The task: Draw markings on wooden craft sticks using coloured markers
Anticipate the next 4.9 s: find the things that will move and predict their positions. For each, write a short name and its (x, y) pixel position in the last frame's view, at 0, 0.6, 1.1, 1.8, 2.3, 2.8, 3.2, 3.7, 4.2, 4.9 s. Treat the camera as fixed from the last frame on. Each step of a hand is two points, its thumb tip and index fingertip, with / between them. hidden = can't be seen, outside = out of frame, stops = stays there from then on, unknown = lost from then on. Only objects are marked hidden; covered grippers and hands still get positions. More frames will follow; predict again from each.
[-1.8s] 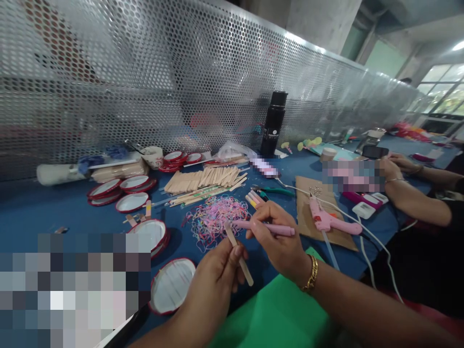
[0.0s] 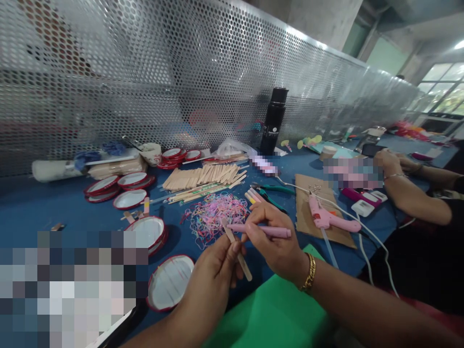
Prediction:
wooden craft stick: (237, 251) (237, 250) (236, 248) (239, 253) (243, 255) (230, 242) (227, 242) (216, 213) (220, 218) (217, 218)
pink marker: (261, 230) (266, 225) (314, 193) (280, 199) (276, 195) (256, 220) (238, 229) (266, 183) (259, 200) (274, 229)
left hand: (244, 241)/(247, 258) (243, 239)/(246, 258) (240, 236)/(245, 256) (245, 248)/(252, 268) (252, 257)/(255, 269) (239, 238)/(243, 246) (237, 235)/(241, 248) (232, 204)/(232, 222) (243, 214)/(243, 217) (235, 214)/(226, 224)
right hand: (249, 224)/(249, 233) (256, 217)/(255, 228) (304, 188)/(293, 184) (273, 207)/(265, 205) (268, 209)/(263, 199) (250, 232)/(245, 220) (236, 242)/(230, 227) (258, 200)/(257, 181) (250, 220)/(248, 206) (274, 234)/(262, 219)

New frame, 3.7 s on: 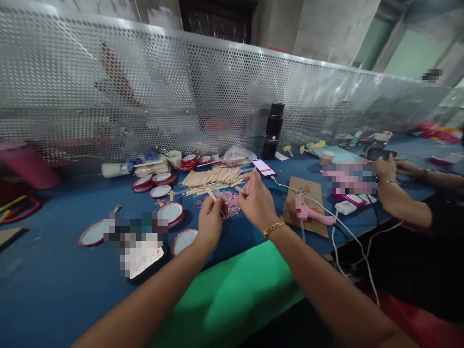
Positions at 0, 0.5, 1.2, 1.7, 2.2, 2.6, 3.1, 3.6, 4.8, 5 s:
pink marker: (250, 182) (246, 196) (255, 210) (249, 212) (248, 210) (251, 213) (254, 202) (233, 202) (240, 201) (245, 199)
right hand: (244, 193)/(243, 180) (239, 207)/(237, 197) (249, 214)/(242, 204) (246, 214)/(246, 215) (246, 209)/(246, 212) (247, 214)/(246, 220) (254, 204)/(248, 199) (236, 216)/(236, 216) (245, 214)/(240, 209) (245, 211)/(242, 206)

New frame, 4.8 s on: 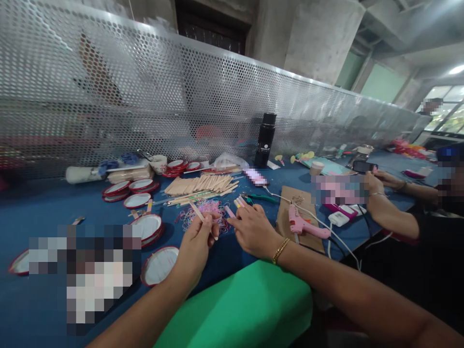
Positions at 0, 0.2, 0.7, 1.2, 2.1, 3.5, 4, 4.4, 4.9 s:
wooden craft stick: (202, 218) (203, 219) (203, 219) (203, 218) (200, 218) (163, 206) (175, 211) (197, 213) (204, 213)
yellow marker: (239, 205) (239, 205) (239, 205) (239, 205) (239, 205) (214, 251) (215, 212) (225, 232) (248, 212)
left hand: (214, 213)/(220, 219) (215, 213)/(221, 219) (214, 214)/(220, 220) (213, 214)/(220, 219) (212, 212)/(219, 216) (181, 201)/(187, 206) (197, 204)/(195, 207) (207, 206)/(205, 218) (219, 210)/(223, 214)
right hand: (236, 228)/(230, 223) (236, 225)/(233, 219) (243, 217)/(245, 213) (232, 204)/(233, 205) (260, 238)/(259, 238) (221, 261)/(221, 251) (220, 215)/(220, 221) (223, 237)/(221, 250) (220, 219)/(226, 215)

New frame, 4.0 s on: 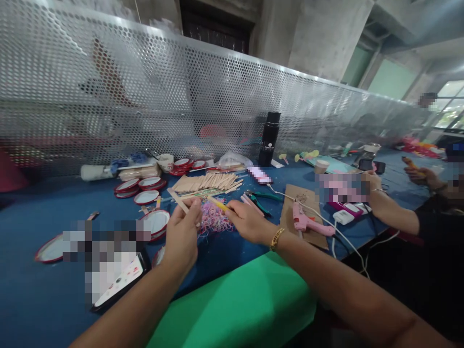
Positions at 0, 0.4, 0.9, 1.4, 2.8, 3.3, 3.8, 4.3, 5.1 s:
wooden craft stick: (183, 206) (204, 208) (210, 208) (218, 216) (229, 230) stops
yellow marker: (221, 206) (226, 223) (240, 206) (244, 197) (250, 217) (248, 222) (245, 223) (250, 219) (249, 218)
left hand: (204, 199)/(202, 202) (213, 202)/(211, 213) (224, 205)/(228, 209) (232, 213)/(231, 222) (240, 225)/(238, 235) (238, 224)/(236, 238) (237, 225)/(235, 240) (238, 223)/(236, 235) (239, 224)/(236, 236)
right hand: (225, 211)/(225, 217) (228, 231)/(226, 243) (226, 214)/(231, 211) (238, 203)/(244, 200) (241, 217)/(232, 214) (238, 219)/(238, 224) (236, 221)/(236, 227) (241, 215)/(241, 222) (240, 215)/(239, 223)

